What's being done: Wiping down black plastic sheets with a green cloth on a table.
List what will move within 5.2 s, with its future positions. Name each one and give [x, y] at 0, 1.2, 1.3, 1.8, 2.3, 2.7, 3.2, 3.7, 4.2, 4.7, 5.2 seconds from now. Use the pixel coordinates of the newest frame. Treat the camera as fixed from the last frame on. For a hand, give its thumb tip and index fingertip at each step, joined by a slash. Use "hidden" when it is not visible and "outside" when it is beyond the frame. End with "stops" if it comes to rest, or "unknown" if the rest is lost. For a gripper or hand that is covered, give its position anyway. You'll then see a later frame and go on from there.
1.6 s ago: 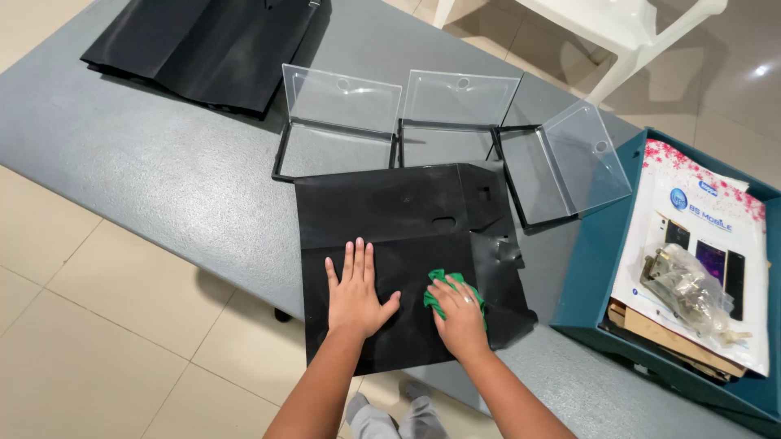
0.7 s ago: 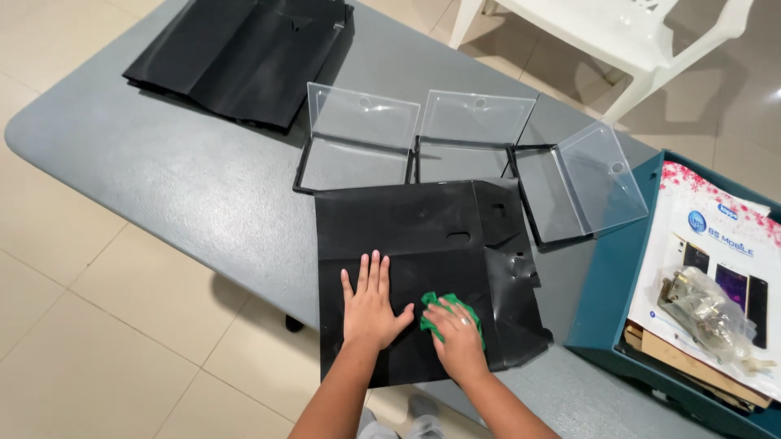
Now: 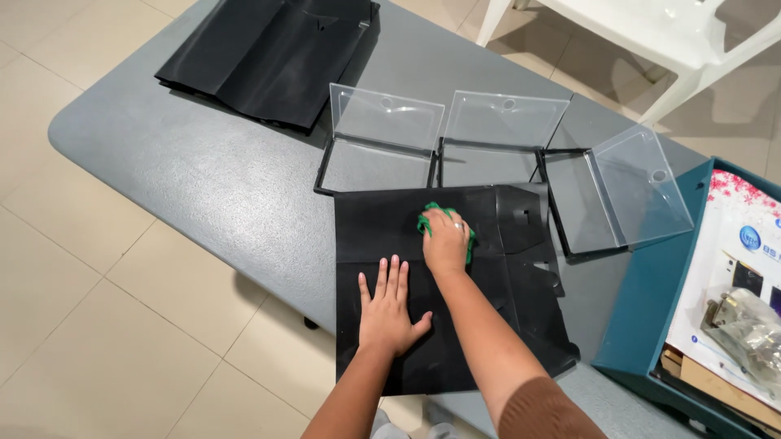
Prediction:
green cloth: [445, 229] [453, 241] [453, 239] [468, 317] [496, 254] [536, 350] [512, 330] [497, 237] [518, 282] [501, 227] [514, 297]
black plastic sheet: [447, 288] [447, 287] [445, 287] [444, 285] [442, 281] [446, 289] [428, 300] [438, 301] stops
left hand: [429, 315]/[400, 261] [427, 315]/[401, 262] [427, 315]/[401, 262] [419, 304]/[403, 260] [435, 323]/[406, 259] [428, 324]/[409, 264] [487, 350]/[476, 299] [494, 353]/[475, 296] [489, 345]/[473, 293] stops
right hand: [427, 228]/[426, 216] [433, 247]/[433, 234] [433, 244]/[436, 229] [446, 337]/[444, 318] [473, 258]/[494, 237] [514, 368]/[515, 338] [493, 345]/[488, 325] [478, 241]/[481, 215] [498, 285]/[503, 262] [482, 229]/[492, 198] [494, 309]/[497, 282]

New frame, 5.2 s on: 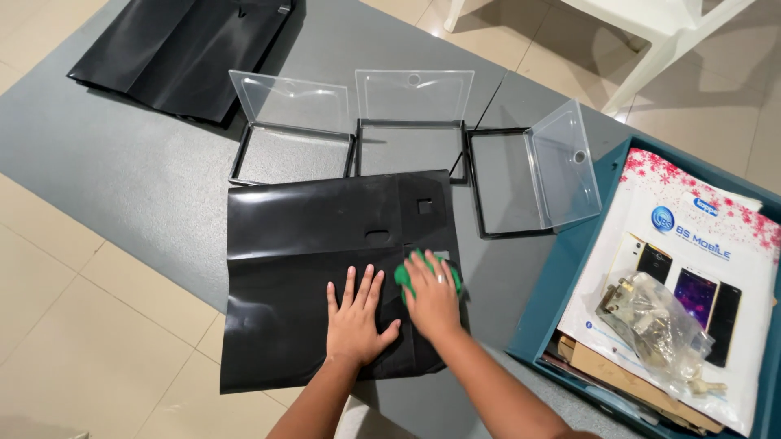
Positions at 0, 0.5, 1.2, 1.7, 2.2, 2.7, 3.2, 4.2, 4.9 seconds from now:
green cloth: [426, 277] [411, 259] [444, 323] [408, 268] [452, 319] [445, 317] [363, 279] [350, 261] [386, 316]
black plastic sheet: [340, 282] [340, 280] [340, 278] [343, 278] [370, 268] [397, 287] [408, 289] [402, 308] [396, 310]
left hand: [397, 323]/[378, 271] [398, 321]/[378, 271] [401, 319]/[374, 269] [410, 325]/[372, 276] [396, 290]/[362, 263] [328, 317]/[298, 282] [329, 317]/[296, 284] [319, 297]/[303, 260] [321, 293]/[305, 258]
right hand: [406, 289]/[407, 262] [394, 279]/[389, 247] [427, 342]/[422, 307] [389, 281]/[383, 252] [434, 322]/[430, 300] [435, 339]/[422, 312] [348, 304]/[330, 277] [337, 282]/[323, 260] [368, 334]/[363, 302]

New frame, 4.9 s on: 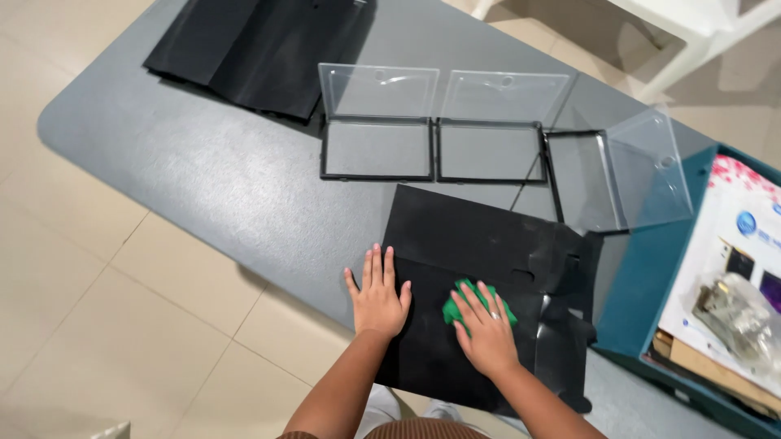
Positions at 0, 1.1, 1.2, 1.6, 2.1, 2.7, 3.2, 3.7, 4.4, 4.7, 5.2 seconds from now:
green cloth: [476, 305] [497, 362] [499, 361] [545, 327] [549, 343] [555, 359] [507, 333] [463, 307] [447, 305] [546, 270] [434, 248]
black plastic sheet: [486, 299] [486, 315] [485, 312] [493, 292] [518, 352] [445, 295] [437, 282] [437, 280] [441, 276] [447, 277] [461, 279]
left hand: [406, 283]/[390, 249] [402, 288]/[372, 266] [402, 284]/[372, 267] [409, 313]/[402, 295] [352, 369]/[374, 364] [351, 324]/[363, 299] [413, 318]/[399, 268] [426, 322]/[399, 270] [429, 321]/[406, 266] [431, 320]/[408, 266] [432, 323]/[413, 266]
right hand: [456, 323]/[453, 292] [483, 383]/[476, 350] [489, 378]/[479, 349] [565, 298]/[548, 298] [663, 295]/[620, 273] [593, 334]/[570, 332] [528, 316]/[539, 308] [458, 323]/[453, 297] [428, 317]/[434, 303] [536, 262]/[556, 249] [433, 267]/[428, 238]

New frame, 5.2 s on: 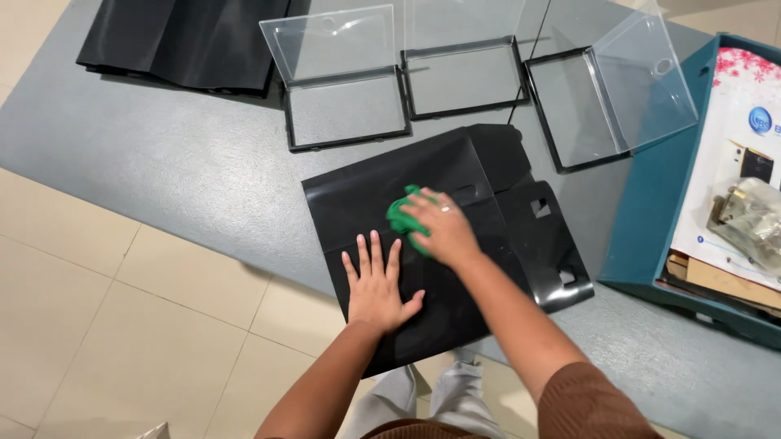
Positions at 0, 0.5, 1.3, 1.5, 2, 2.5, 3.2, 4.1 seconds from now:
green cloth: [412, 216] [347, 188] [427, 226] [449, 247] [464, 219] [488, 133] [434, 278] [495, 262]
left hand: [420, 293]/[392, 239] [420, 292]/[391, 238] [418, 291]/[390, 235] [420, 290]/[391, 235] [420, 288]/[390, 235] [419, 286]/[391, 233] [407, 281]/[393, 233] [366, 268]/[360, 235]
right hand: [415, 236]/[404, 206] [341, 211]/[334, 179] [429, 247]/[418, 225] [457, 265]/[441, 245] [465, 234]/[460, 211] [478, 140]/[489, 113] [421, 307]/[416, 277] [489, 266]/[492, 248]

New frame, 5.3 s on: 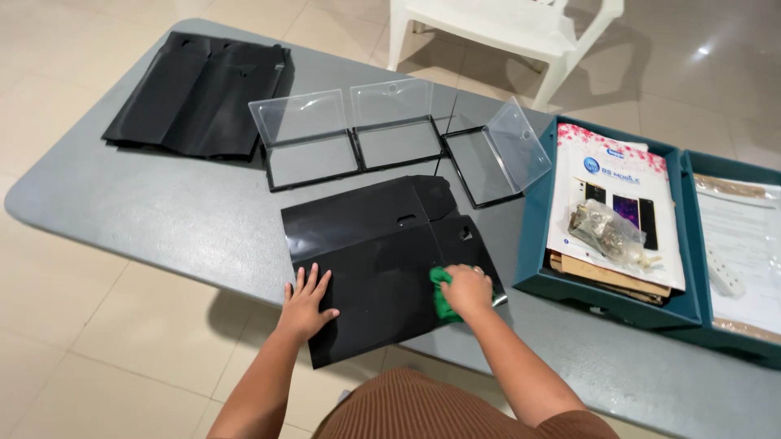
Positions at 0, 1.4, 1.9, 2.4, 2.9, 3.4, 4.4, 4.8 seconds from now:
green cloth: [450, 293] [327, 241] [331, 239] [335, 236] [342, 240] [464, 234] [441, 270] [466, 230]
black plastic sheet: [388, 266] [419, 254] [419, 254] [419, 254] [419, 254] [419, 254] hidden hidden
black plastic sheet: [199, 98] [199, 98] [200, 85] [216, 129] [226, 130] [323, 201] [396, 257] [382, 247]
left hand: [336, 313]/[327, 270] [282, 202]/[285, 196] [265, 167]/[271, 172] [252, 210]/[266, 216] [244, 232]/[248, 223] [284, 304]/[293, 296] [347, 279]/[298, 247] [352, 279]/[323, 242]
right hand: [443, 285]/[447, 275] [320, 251]/[318, 233] [326, 251]/[323, 232] [330, 248]/[328, 230] [336, 247]/[335, 232] [481, 207]/[461, 205] [434, 284]/[432, 256] [465, 222]/[480, 209]

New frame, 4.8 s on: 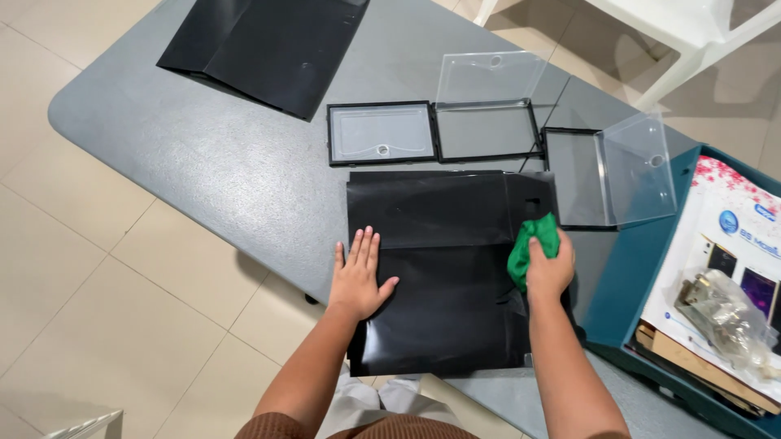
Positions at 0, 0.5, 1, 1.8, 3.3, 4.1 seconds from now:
green cloth: [532, 249] [375, 210] [429, 205] [405, 208] [415, 216] [434, 230]
black plastic sheet: [449, 276] [451, 267] [455, 256] [454, 247] stops
right hand: [533, 239]/[555, 228] [361, 234]/[345, 209] [404, 211]/[409, 196] [384, 215]/[375, 208] [395, 224]/[385, 217] [411, 237]/[401, 230]

